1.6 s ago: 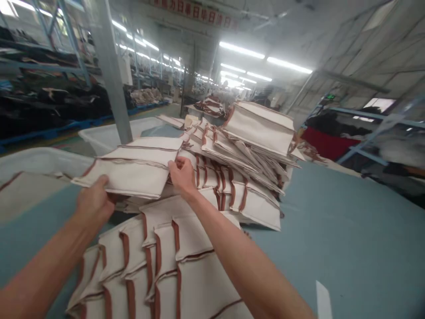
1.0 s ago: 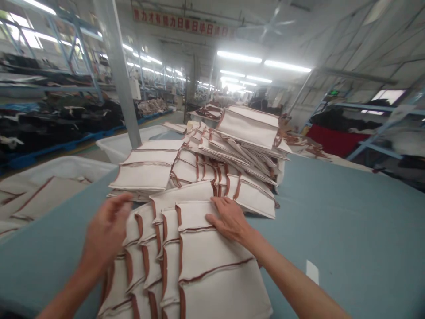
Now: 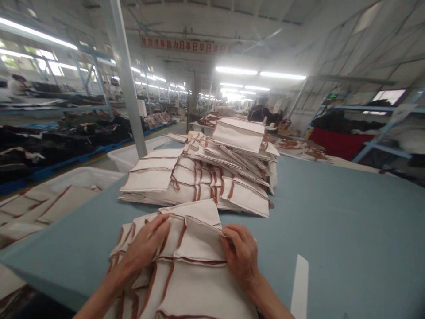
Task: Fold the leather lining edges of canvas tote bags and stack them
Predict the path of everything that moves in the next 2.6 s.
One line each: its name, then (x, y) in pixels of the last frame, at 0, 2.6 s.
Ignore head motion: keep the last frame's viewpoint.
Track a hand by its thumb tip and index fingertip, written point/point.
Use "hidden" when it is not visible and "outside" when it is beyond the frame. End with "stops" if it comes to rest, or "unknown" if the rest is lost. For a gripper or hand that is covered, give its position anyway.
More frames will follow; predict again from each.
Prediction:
cream canvas tote bag with brown trim: (199, 270) (274, 292)
left hand: (171, 220)/(173, 227) (187, 241)/(186, 234)
right hand: (225, 234)/(222, 234) (265, 212)/(267, 227)

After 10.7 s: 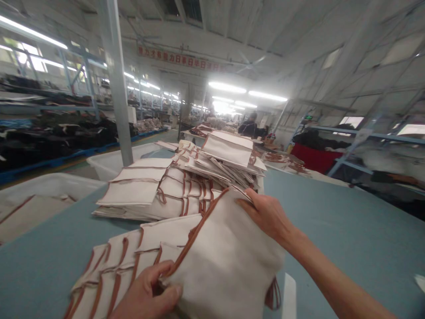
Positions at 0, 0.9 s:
cream canvas tote bag with brown trim: (226, 257) (205, 208)
left hand: (186, 282)/(186, 272) (183, 219)/(178, 218)
right hand: (239, 198)/(244, 205) (201, 191)/(205, 183)

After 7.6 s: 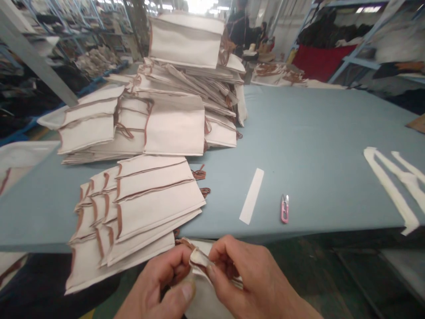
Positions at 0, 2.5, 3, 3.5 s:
cream canvas tote bag with brown trim: (206, 292) hidden (230, 270) (242, 274)
flat white strip: (252, 195) (264, 189) (256, 189) (255, 205)
right hand: (209, 268)/(213, 275) (249, 213)/(251, 214) (256, 205)/(251, 222) (256, 221)/(248, 246)

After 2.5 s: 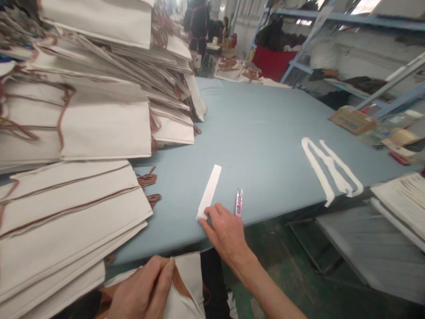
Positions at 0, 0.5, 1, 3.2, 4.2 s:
cream canvas tote bag with brown trim: hidden (167, 299) (172, 308) outside outside
flat white strip: (209, 192) (193, 198) (168, 229) outside (111, 297)
right hand: (202, 217)/(205, 218) (204, 210)/(201, 229) (191, 236)/(188, 265) (107, 289)/(113, 293) (138, 282)/(151, 290)

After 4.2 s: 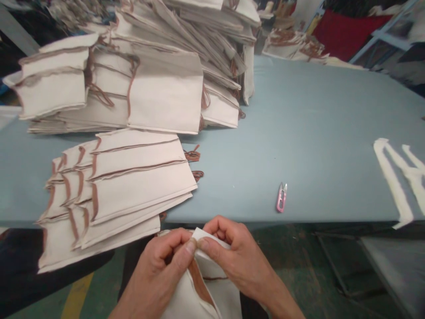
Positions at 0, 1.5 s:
cream canvas tote bag with brown trim: (199, 292) (184, 294)
left hand: (198, 240)/(193, 265) (181, 239)/(182, 270)

